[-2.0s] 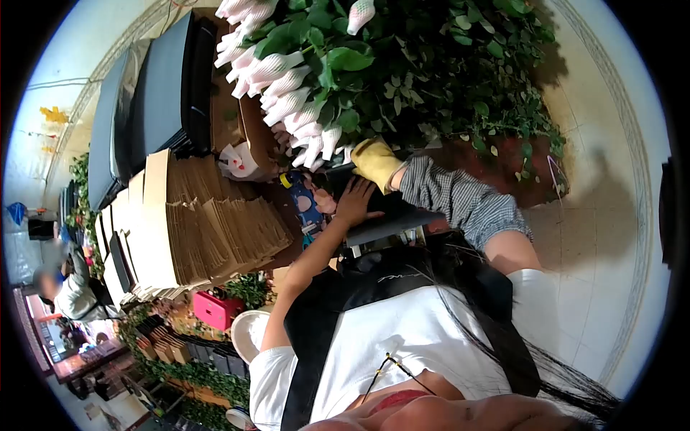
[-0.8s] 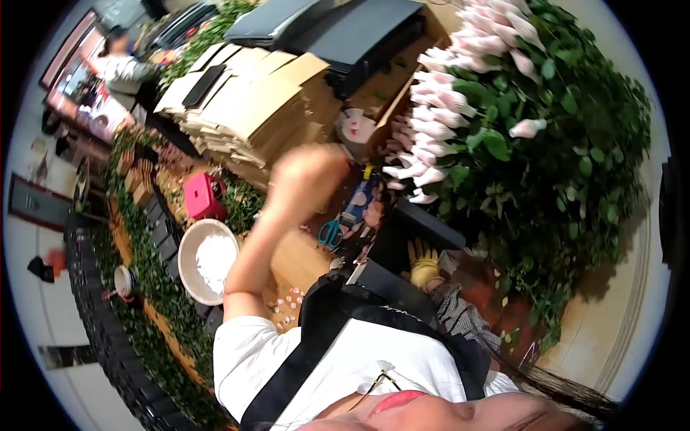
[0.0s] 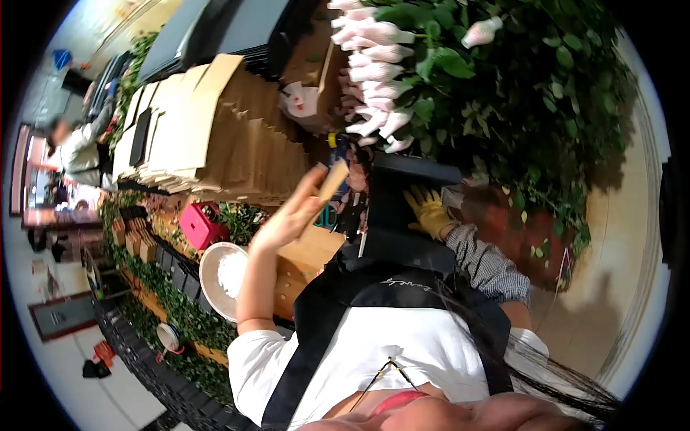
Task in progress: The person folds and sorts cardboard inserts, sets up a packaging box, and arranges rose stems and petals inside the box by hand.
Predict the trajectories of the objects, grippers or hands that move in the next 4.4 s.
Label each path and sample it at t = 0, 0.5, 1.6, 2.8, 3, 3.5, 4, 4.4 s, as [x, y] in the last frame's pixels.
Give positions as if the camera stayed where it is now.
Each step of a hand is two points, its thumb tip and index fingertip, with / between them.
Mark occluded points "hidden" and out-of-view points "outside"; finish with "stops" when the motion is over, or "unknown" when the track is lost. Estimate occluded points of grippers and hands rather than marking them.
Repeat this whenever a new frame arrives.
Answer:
small brown cardboard insert: [333, 180] [390, 199] [393, 190] stops
long-stemmed pink rose: [539, 22] [539, 22] [539, 22] [539, 22] [535, 3] [575, 130] [470, 231] [469, 222]
left hand: [320, 195]/[318, 166] [390, 199]/[380, 195] [391, 213]/[388, 209] [397, 221]/[392, 214] [393, 225]/[396, 212] [396, 204]/[394, 204] [390, 203]/[396, 203] [399, 219]/[403, 203]
right hand: [409, 224]/[408, 189] [406, 211]/[404, 192] [590, 77]/[601, 58] [536, 119]/[532, 98] outside [597, 141]/[588, 116] [459, 233]/[460, 234] [454, 238]/[450, 230]

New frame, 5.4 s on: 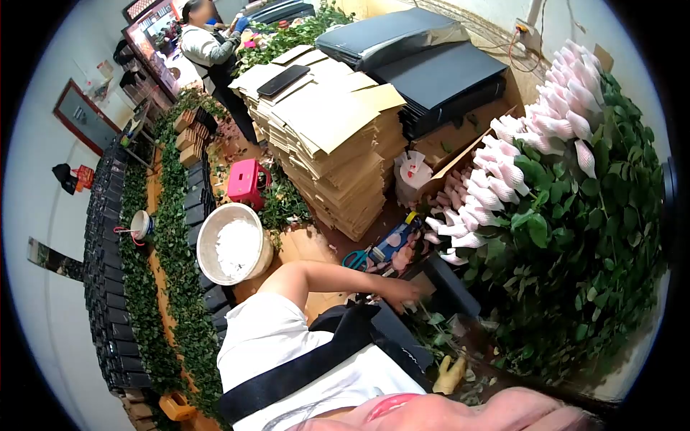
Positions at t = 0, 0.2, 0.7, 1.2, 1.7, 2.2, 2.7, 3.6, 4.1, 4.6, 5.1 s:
long-stemmed pink rose: [609, 215] [609, 215] [609, 215] [613, 236] [457, 343] [447, 348] stops
long-stemmed pink rose: hidden hidden hidden hidden hidden hidden hidden [634, 208] [613, 250] [564, 304] [475, 340]
left hand: [397, 312]/[416, 302] [398, 311]/[414, 299] [399, 314]/[416, 303] [398, 315]/[416, 302] [401, 313]/[416, 305] [415, 306]/[422, 305] [406, 307]/[422, 303] [410, 308]/[429, 299] [410, 309]/[430, 299] [411, 309]/[431, 298] [408, 308]/[413, 300]
right hand: [449, 357]/[466, 348] [441, 357]/[453, 349] [603, 323]/[621, 306] [614, 254]/[622, 240] [458, 355]/[455, 342] [452, 353]/[452, 351] [447, 352]/[454, 343] [636, 210]/[640, 198] [610, 272]/[619, 249] [569, 312]/[572, 307] [474, 353]/[476, 345]

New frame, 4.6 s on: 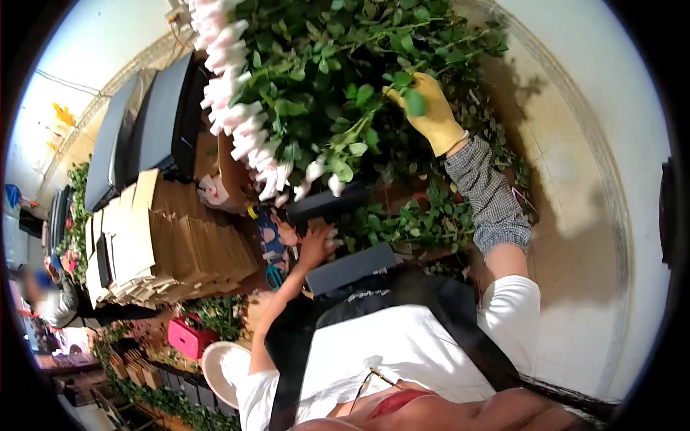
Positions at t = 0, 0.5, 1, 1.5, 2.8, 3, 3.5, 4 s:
long-stemmed pink rose: [390, 99] [387, 197] [400, 201] [399, 207] hidden hidden hidden [377, 207]
long-stemmed pink rose: hidden hidden hidden hidden [397, 187] [402, 212] [394, 210] [376, 202]
left hand: [335, 246]/[333, 223] [333, 248]/[328, 240] [333, 249]/[330, 234] [334, 246]/[328, 226] [334, 248]/[330, 226] [331, 249]/[329, 227] [335, 244]/[330, 225] [296, 250]/[296, 251]
right hand: [395, 97]/[394, 92] [401, 203]/[394, 198] [396, 211]/[394, 205] [400, 198]/[401, 184] [414, 188]/[404, 182] [415, 212]/[406, 206] [406, 210]/[405, 202] [343, 241]/[329, 228]

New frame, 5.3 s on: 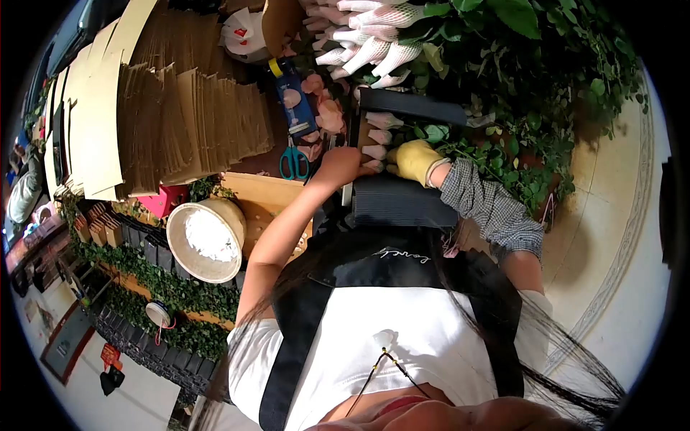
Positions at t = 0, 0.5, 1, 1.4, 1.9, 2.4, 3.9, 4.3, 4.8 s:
long-stemmed pink rose: [453, 134] [453, 134] [453, 134] [453, 134] [453, 134] hidden hidden [463, 144] [456, 144]
white foam net sleeves: [371, 166] [336, 142] [377, 150] [376, 146] [374, 140] hidden [329, 121] [389, 122] [296, 192]
left hand: [371, 168]/[357, 168] [328, 160]/[327, 165] [377, 153]/[368, 154] [349, 149]/[341, 150] [360, 143]/[356, 149] [334, 143]/[332, 126] [328, 130]/[332, 131] [396, 130]/[384, 129] [307, 191]/[306, 198]
right hand: [388, 167]/[395, 161] [400, 171]/[405, 166] [411, 167]/[407, 158] [399, 145]/[405, 139] [404, 144]/[404, 135] [405, 144]/[408, 136] [409, 129]/[412, 123] [407, 131]/[414, 126] [413, 129]/[417, 129]

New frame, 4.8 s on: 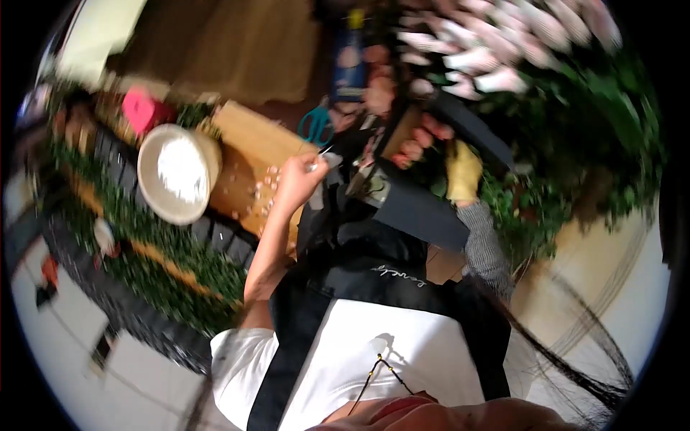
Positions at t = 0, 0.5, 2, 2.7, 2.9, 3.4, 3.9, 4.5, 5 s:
long-stemmed pink rose: [485, 178] hidden hidden [473, 165] stops
white foam net sleeves: [326, 162] [218, 216] hidden hidden hidden hidden hidden hidden hidden
beige plastic basin of foam nets: [178, 173] [178, 173] [246, 145] [257, 156] stops
left hand: [324, 163]/[318, 169] [206, 216]/[215, 216] [306, 186]/[301, 185] [354, 157]/[358, 155] [383, 139]/[386, 135] [425, 163]/[434, 154] [431, 180]/[444, 172] [426, 167]/[432, 160] [428, 170]/[436, 163]
right hand: [450, 145]/[452, 146] [445, 144]/[456, 137] [445, 141]/[451, 142] [421, 164]/[427, 154] [425, 166]/[428, 158] [442, 179]/[443, 169] stops

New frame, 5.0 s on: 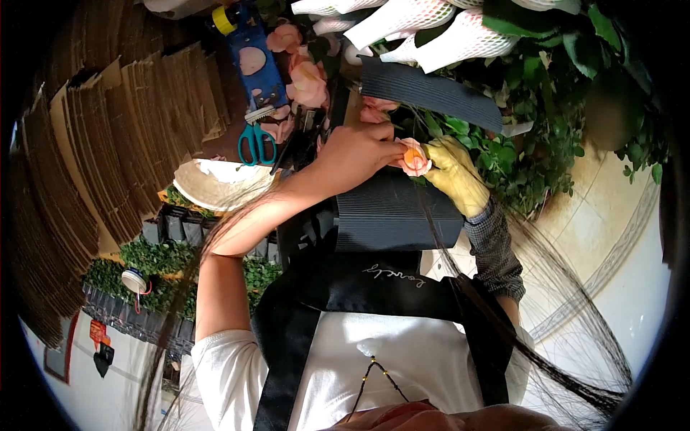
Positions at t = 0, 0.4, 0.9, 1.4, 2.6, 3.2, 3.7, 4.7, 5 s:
left hand: [396, 163]/[404, 152] [396, 155]/[399, 148] [398, 153]/[404, 146] [369, 164]/[362, 155] [360, 156]/[361, 152] [332, 131]/[330, 122] [326, 85]/[318, 76] [342, 138]/[342, 120] [361, 154]/[368, 135]
right hand: [420, 167]/[413, 151] [416, 168]/[415, 156] [420, 168]/[418, 160] [416, 167]/[412, 155] [408, 158]/[412, 154] [405, 148]/[404, 133] [391, 147]/[395, 138] [379, 163]/[385, 146] [382, 146]/[390, 129]

